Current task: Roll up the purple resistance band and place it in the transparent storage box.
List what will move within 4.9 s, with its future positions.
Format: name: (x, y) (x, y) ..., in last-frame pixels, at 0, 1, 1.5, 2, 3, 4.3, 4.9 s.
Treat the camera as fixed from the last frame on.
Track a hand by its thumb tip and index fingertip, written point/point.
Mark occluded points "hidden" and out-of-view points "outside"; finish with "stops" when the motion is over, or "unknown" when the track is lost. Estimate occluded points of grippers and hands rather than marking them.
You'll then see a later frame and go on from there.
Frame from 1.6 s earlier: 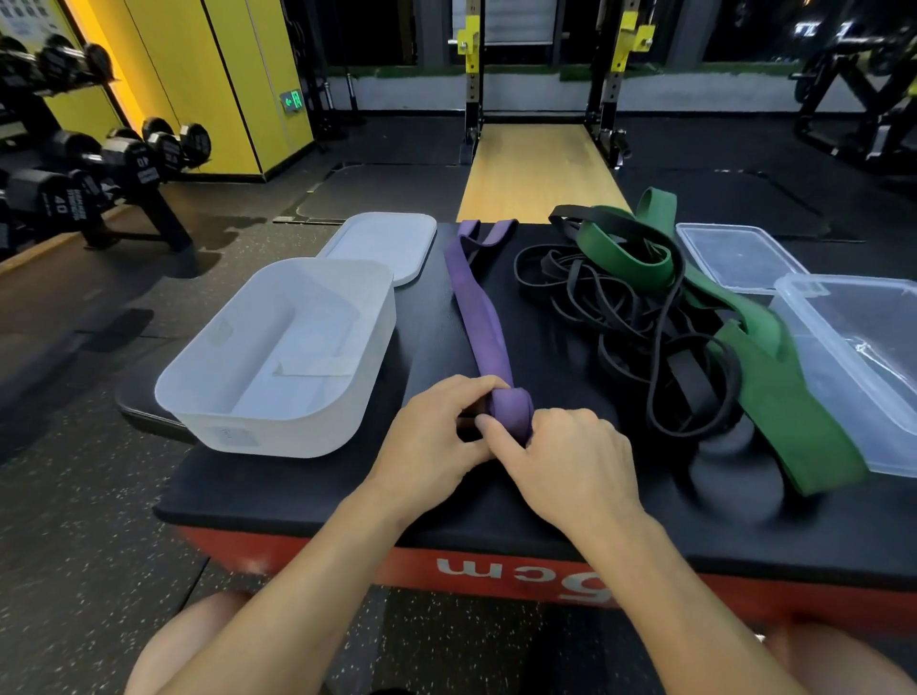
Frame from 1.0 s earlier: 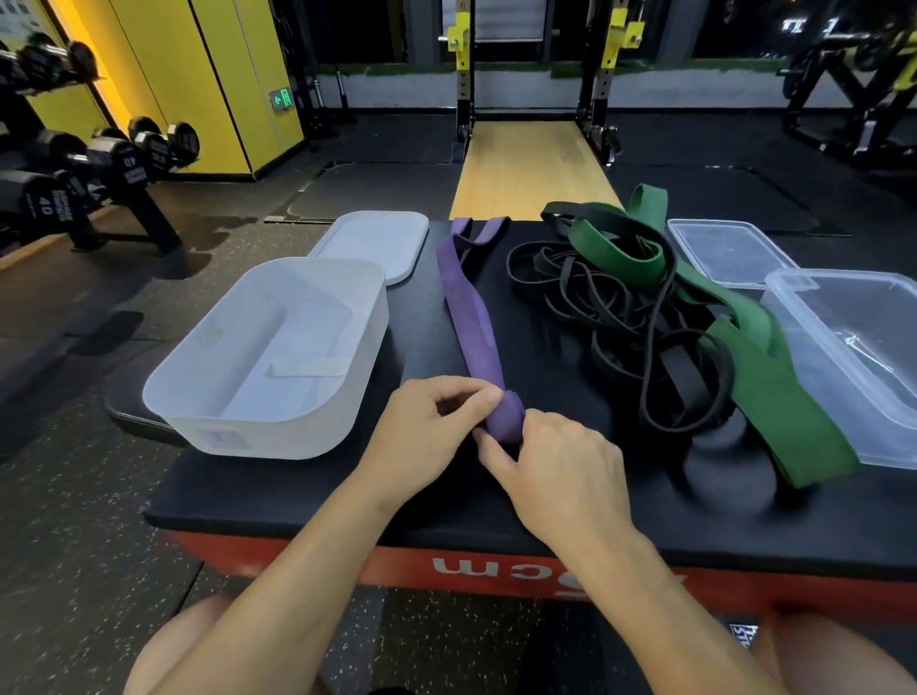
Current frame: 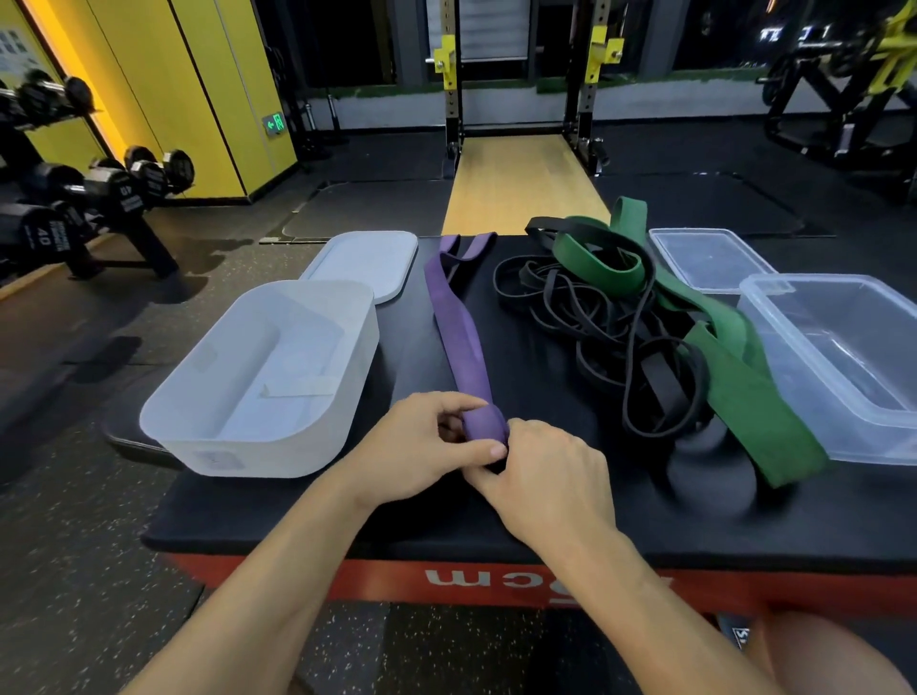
purple resistance band: (483, 416) (467, 401) (463, 391) (462, 392) (477, 402) (485, 418) (495, 413)
left hand: (504, 449)/(496, 410) (479, 444)/(477, 386) (464, 408)/(462, 375) (462, 406)/(459, 374) (476, 409)/(476, 388) (484, 431)/(477, 382) (498, 419)/(479, 427)
right hand: (460, 442)/(508, 456) (472, 426)/(496, 418) (470, 426)/(499, 406) (487, 400)/(514, 388) (498, 396)/(520, 366) (486, 455)/(469, 390) (490, 460)/(494, 414)

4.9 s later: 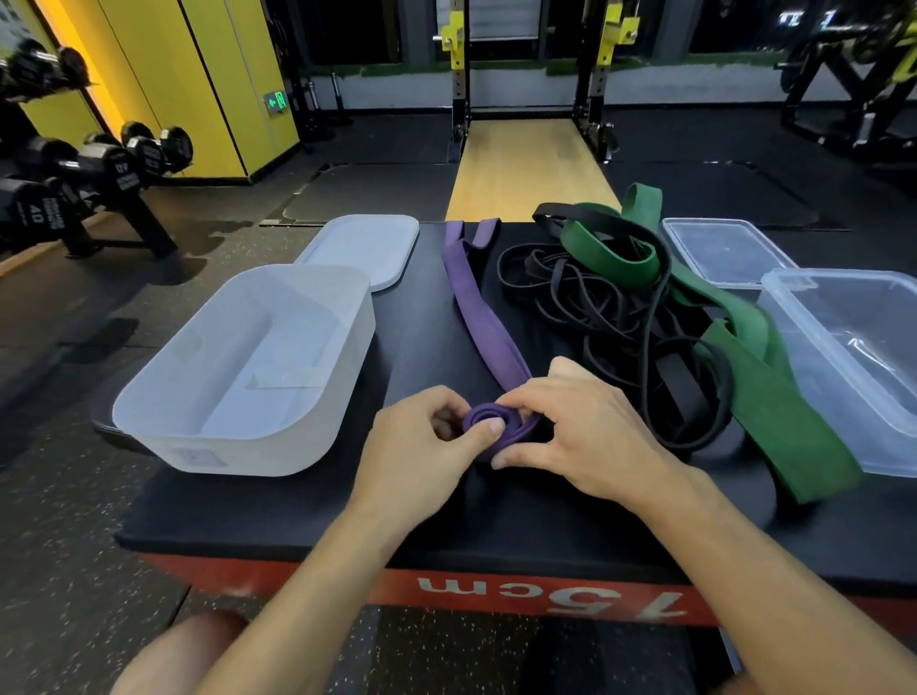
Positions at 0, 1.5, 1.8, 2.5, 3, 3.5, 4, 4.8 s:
purple resistance band: (496, 414) (479, 414) (478, 418) (488, 421) (498, 418) (477, 420) (493, 427) (498, 424)
left hand: (499, 421)/(477, 429) (495, 413)/(483, 381) (493, 414)/(477, 400) (489, 437)/(472, 395) (490, 427)/(485, 398) (477, 424)/(477, 403) (475, 415)/(474, 367) (492, 437)/(479, 378)
right hand: (489, 465)/(494, 415) (483, 464)/(493, 413) (502, 462)/(511, 438) (507, 454)/(493, 376) (494, 463)/(490, 407) (436, 471)/(503, 425) (500, 474)/(474, 371) (467, 480)/(501, 400)

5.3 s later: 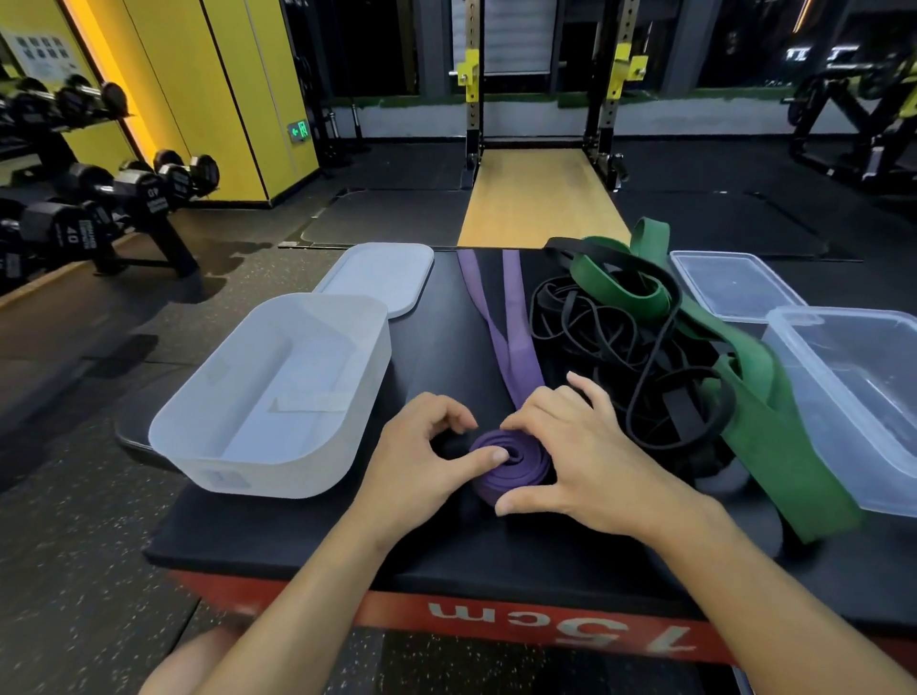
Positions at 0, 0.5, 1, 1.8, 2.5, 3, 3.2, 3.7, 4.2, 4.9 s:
purple resistance band: (512, 454) (497, 451) (495, 453) (493, 446) (495, 429) (526, 474) (524, 481) (533, 475) (528, 482) (529, 468)
left hand: (503, 451)/(476, 432) (496, 456)/(488, 422) (495, 458)/(488, 425) (512, 496)/(492, 426) (497, 450)/(489, 384) (569, 516)/(543, 428) (482, 436)/(496, 445) (503, 365)/(525, 371) (508, 374)/(492, 374) (490, 451)/(512, 461)
right hand: (490, 506)/(500, 430) (493, 509)/(505, 432) (515, 485)/(515, 432) (518, 484)/(491, 403) (495, 476)/(480, 405) (535, 536)/(511, 462) (512, 559)/(517, 448) (529, 550)/(527, 440) (522, 555)/(516, 458) (520, 537)/(519, 435)

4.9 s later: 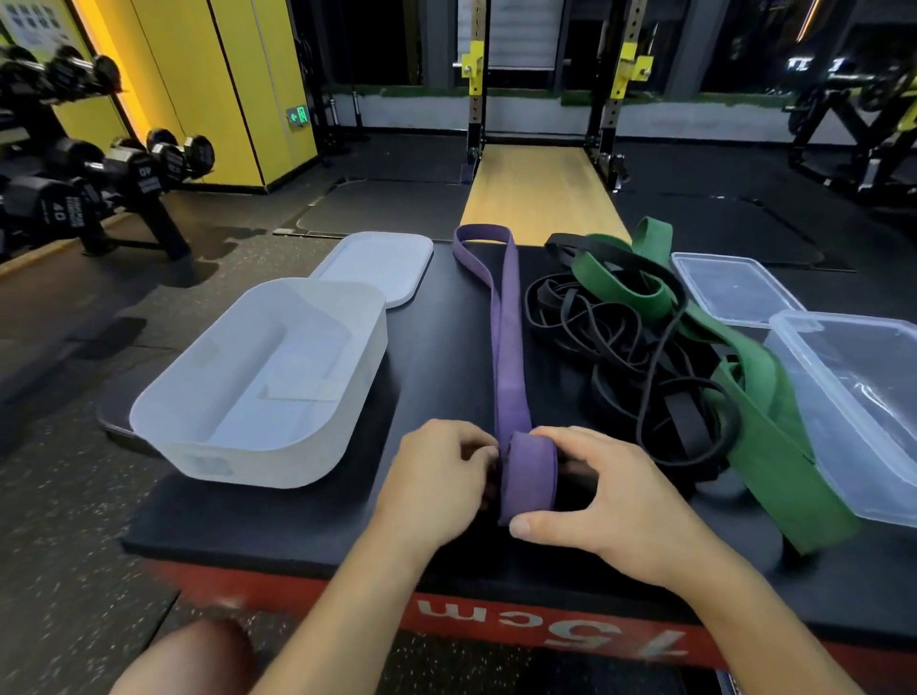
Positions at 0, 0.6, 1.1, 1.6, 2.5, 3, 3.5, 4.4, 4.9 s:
purple resistance band: (526, 467) (526, 466) (522, 437) (517, 415) (515, 405) (514, 387) (493, 410) (501, 431) (503, 439)
left hand: (486, 448)/(508, 459) (499, 434)/(499, 419) (506, 438)/(524, 394) (542, 455)/(517, 388) (523, 367)/(532, 389) (504, 376)/(522, 359) (498, 465)/(497, 384) (482, 422)/(483, 374) (473, 424)/(490, 392)
right hand: (516, 538)/(516, 432) (519, 526)/(504, 441) (520, 425)/(519, 438) (538, 393)/(514, 395) (474, 464)/(529, 360) (503, 406)/(517, 354) (504, 418)/(499, 372) (550, 449)/(516, 401) (571, 471)/(553, 435)

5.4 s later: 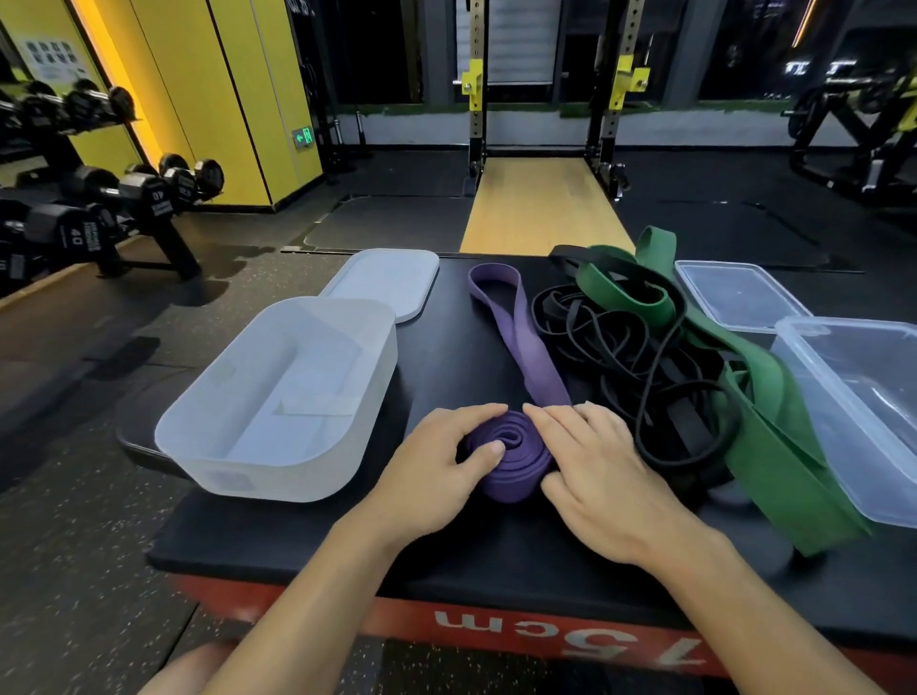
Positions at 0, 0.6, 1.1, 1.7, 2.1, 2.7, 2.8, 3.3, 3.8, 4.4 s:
purple resistance band: (512, 450) (514, 448) (506, 460) (502, 459) (486, 437) (497, 451) stops
left hand: (494, 441)/(502, 401) (497, 440)/(508, 401) (499, 439)/(525, 407) (528, 464)/(495, 398) (516, 452)/(483, 414) (507, 462)/(502, 395) (520, 464)/(508, 398) (514, 470)/(498, 405) (523, 479)/(498, 402) (513, 485)/(509, 359)
right hand: (550, 470)/(525, 413) (554, 471)/(534, 405) (500, 515)/(533, 454) (503, 509)/(502, 398) (457, 485)/(520, 435) (493, 503)/(537, 447) (457, 508)/(515, 453) (546, 469)/(529, 445) (552, 480)/(532, 439) (508, 498)/(496, 415)

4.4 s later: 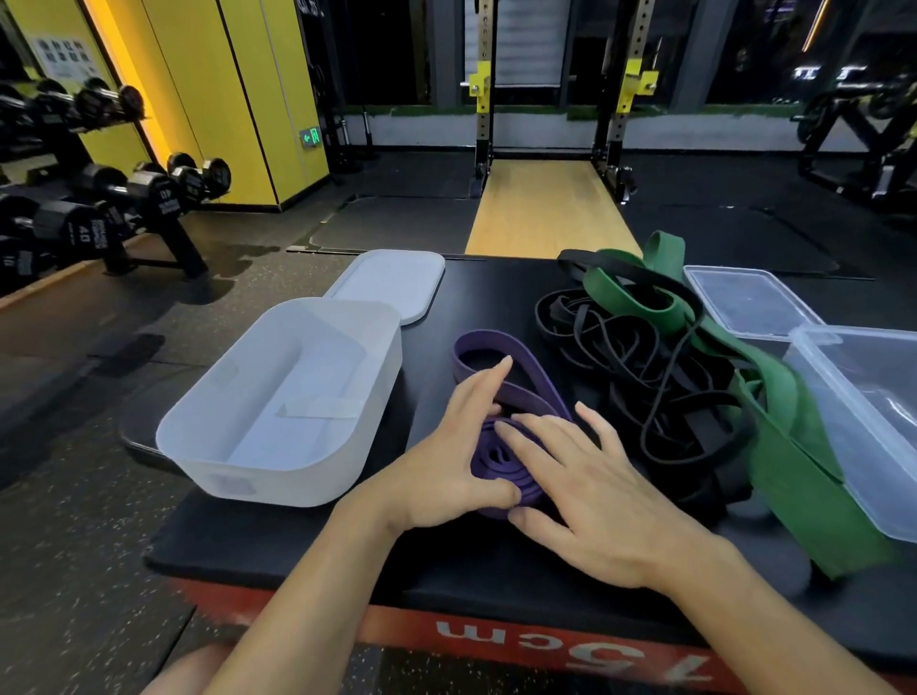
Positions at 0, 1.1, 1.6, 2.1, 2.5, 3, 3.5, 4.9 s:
purple resistance band: (502, 454) (509, 454) (508, 461) (491, 438) (507, 456) (497, 463) (502, 468) (516, 461)
left hand: (518, 492)/(516, 363) (523, 472)/(482, 386) (522, 474)/(488, 418) (510, 465)/(477, 410) (505, 460)/(487, 395) (516, 482)/(474, 411) (511, 482)/(479, 412) (532, 526)/(519, 413)
right hand: (513, 506)/(502, 421) (504, 515)/(511, 403) (518, 522)/(521, 419) (456, 498)/(522, 427) (521, 515)/(543, 436) (527, 520)/(517, 416) (548, 516)/(518, 408) (517, 527)/(508, 411)

